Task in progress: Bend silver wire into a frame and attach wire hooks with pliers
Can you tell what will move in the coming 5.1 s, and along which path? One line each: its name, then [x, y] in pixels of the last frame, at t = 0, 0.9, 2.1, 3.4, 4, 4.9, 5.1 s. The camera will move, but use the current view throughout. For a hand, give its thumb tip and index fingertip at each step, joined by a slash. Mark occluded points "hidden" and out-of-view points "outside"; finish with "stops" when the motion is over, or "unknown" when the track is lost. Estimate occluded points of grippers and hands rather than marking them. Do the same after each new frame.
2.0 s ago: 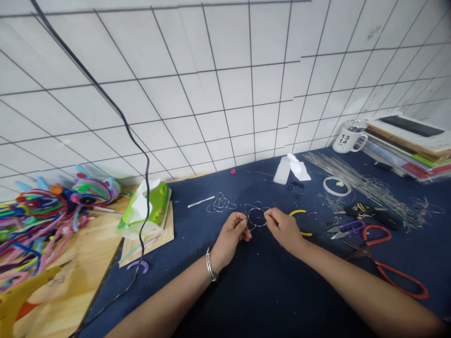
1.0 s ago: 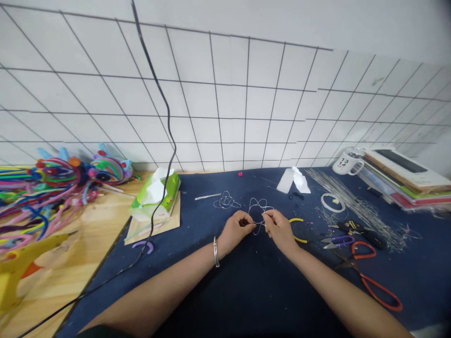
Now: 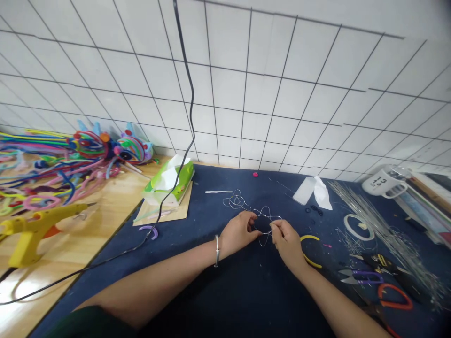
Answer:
silver wire flower frame: [263, 225] [262, 241] [263, 236] [266, 235] [265, 243] [269, 234] [269, 233]
left hand: [260, 234]/[258, 219] [261, 230]/[261, 228] [257, 222]/[257, 223] [260, 228]/[260, 231] [261, 234]/[261, 237] [263, 234]/[263, 228] [261, 229]/[262, 225]
right hand: [276, 226]/[273, 230] [271, 230]/[267, 223] [276, 228]/[272, 227] [276, 231]/[273, 229] [274, 234]/[270, 234] [281, 227]/[278, 228] [281, 227]/[278, 228]

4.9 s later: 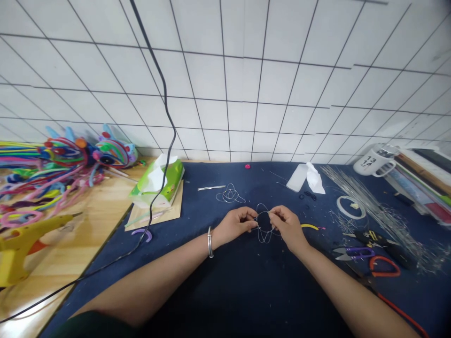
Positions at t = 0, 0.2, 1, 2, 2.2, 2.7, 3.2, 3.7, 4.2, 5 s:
left hand: [257, 223]/[258, 218] [254, 219]/[256, 215] [251, 212]/[253, 210] [256, 225]/[256, 210] [252, 217]/[251, 207] [248, 210]/[247, 208] [247, 208]/[247, 204] [253, 218]/[252, 204] [250, 213]/[251, 207] [254, 228]/[260, 212]

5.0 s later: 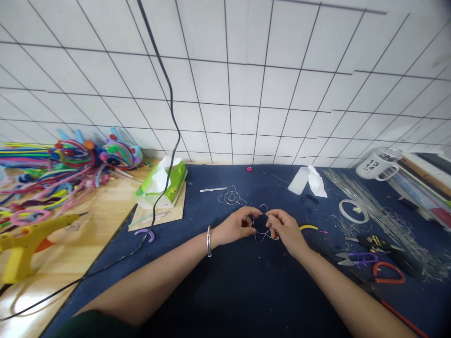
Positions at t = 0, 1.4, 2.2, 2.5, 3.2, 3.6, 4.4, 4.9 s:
left hand: [255, 231]/[261, 215] [247, 220]/[260, 214] [246, 225]/[260, 219] [246, 226]/[258, 220] [249, 227]/[261, 216] stops
right hand: [274, 218]/[268, 216] [270, 221]/[263, 218] [268, 219]/[263, 221] [267, 218]/[261, 218] [268, 219]/[260, 218] [269, 219]/[261, 215] [269, 218]/[261, 212] [270, 218]/[259, 211]

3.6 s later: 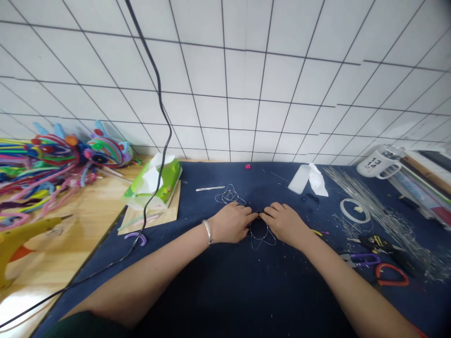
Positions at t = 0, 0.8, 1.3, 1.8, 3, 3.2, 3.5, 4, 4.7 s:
left hand: [250, 230]/[260, 217] [249, 229]/[259, 217] [251, 231]/[261, 218] [248, 217]/[259, 214] [256, 214]/[254, 212] [255, 214]/[254, 212] [253, 210]/[254, 211] [254, 211]/[257, 206] [252, 208]/[252, 211]
right hand: [269, 221]/[261, 217] [269, 220]/[261, 214] [271, 220]/[259, 212] [274, 216]/[261, 213] [263, 212]/[265, 213] stops

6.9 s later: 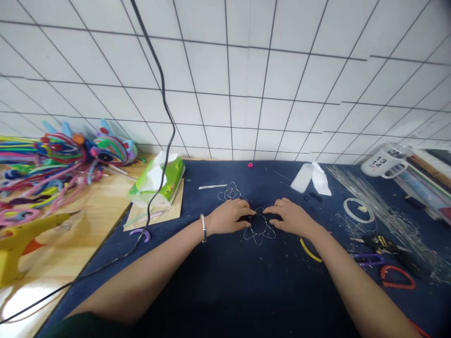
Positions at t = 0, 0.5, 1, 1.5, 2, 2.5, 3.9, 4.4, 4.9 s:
left hand: [250, 224]/[258, 214] [247, 219]/[254, 214] [246, 215]/[255, 214] [249, 213]/[259, 211] [250, 213]/[258, 212] [253, 209]/[255, 207] [257, 206]/[256, 205] [257, 205]/[255, 203] [255, 202]/[256, 199]
right hand: [273, 221]/[265, 212] [276, 218]/[266, 209] [275, 217]/[258, 210] [276, 214]/[260, 212] [274, 213]/[264, 211] [274, 213]/[265, 213] [274, 215]/[268, 215] [274, 215]/[269, 214] [277, 213]/[274, 212]

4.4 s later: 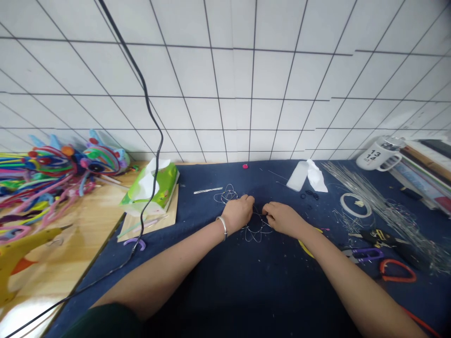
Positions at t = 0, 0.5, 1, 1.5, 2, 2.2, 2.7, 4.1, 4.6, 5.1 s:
left hand: [253, 206]/[251, 205] [250, 204]/[251, 201] [248, 230]/[254, 221] [245, 229]/[256, 219] [243, 227]/[249, 217] [241, 225]/[244, 222] [239, 218]/[244, 217] [243, 228]/[252, 229] [242, 230]/[252, 227] [242, 240]/[253, 233]
right hand: [271, 216]/[266, 215] [273, 213]/[270, 213] [270, 227]/[266, 220] [276, 225]/[267, 220] [272, 226]/[266, 219] [271, 227]/[266, 218] [276, 225]/[265, 218] [272, 221]/[260, 225] [269, 220]/[262, 225] [267, 225]/[260, 230]

